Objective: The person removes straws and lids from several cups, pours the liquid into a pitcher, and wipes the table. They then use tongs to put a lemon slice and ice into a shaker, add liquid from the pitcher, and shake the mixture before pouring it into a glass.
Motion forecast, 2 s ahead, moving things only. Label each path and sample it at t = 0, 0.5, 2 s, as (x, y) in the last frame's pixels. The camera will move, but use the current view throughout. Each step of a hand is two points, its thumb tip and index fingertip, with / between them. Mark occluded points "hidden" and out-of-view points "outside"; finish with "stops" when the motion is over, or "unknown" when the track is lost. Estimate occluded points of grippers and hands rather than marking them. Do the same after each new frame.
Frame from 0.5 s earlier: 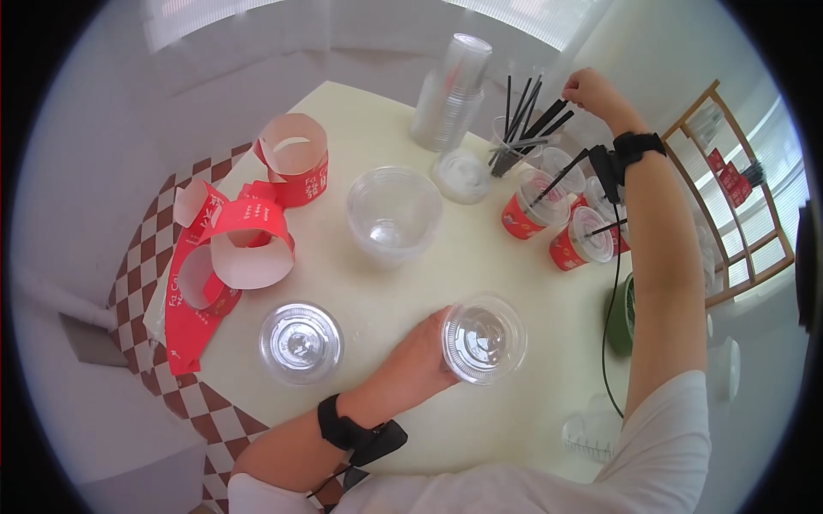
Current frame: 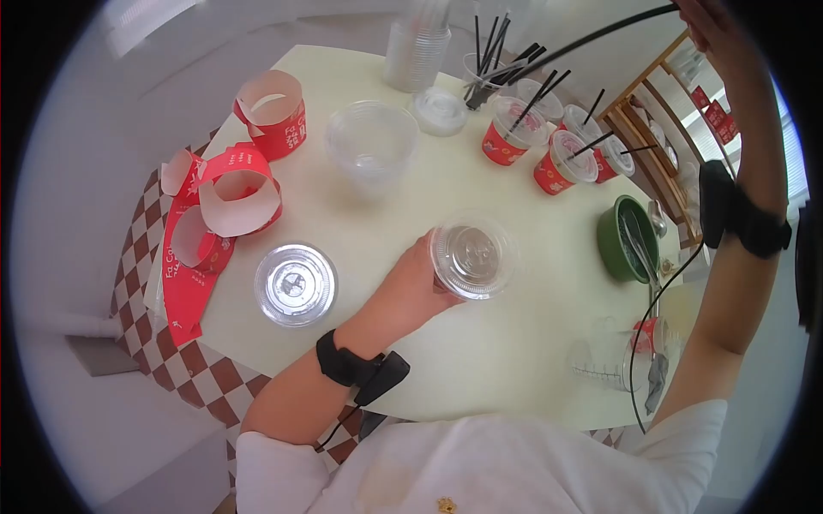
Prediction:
black straw: (579, 42) (552, 231) (613, 204)
lidded plastic cup with red sleeve: (468, 257) (468, 255) (591, 231)
left hand: (473, 292)/(465, 239) (466, 296)/(468, 243) (593, 258)/(589, 224)
right hand: (672, 0)/outside (615, 173)/(615, 169) (617, 421)/(662, 384)

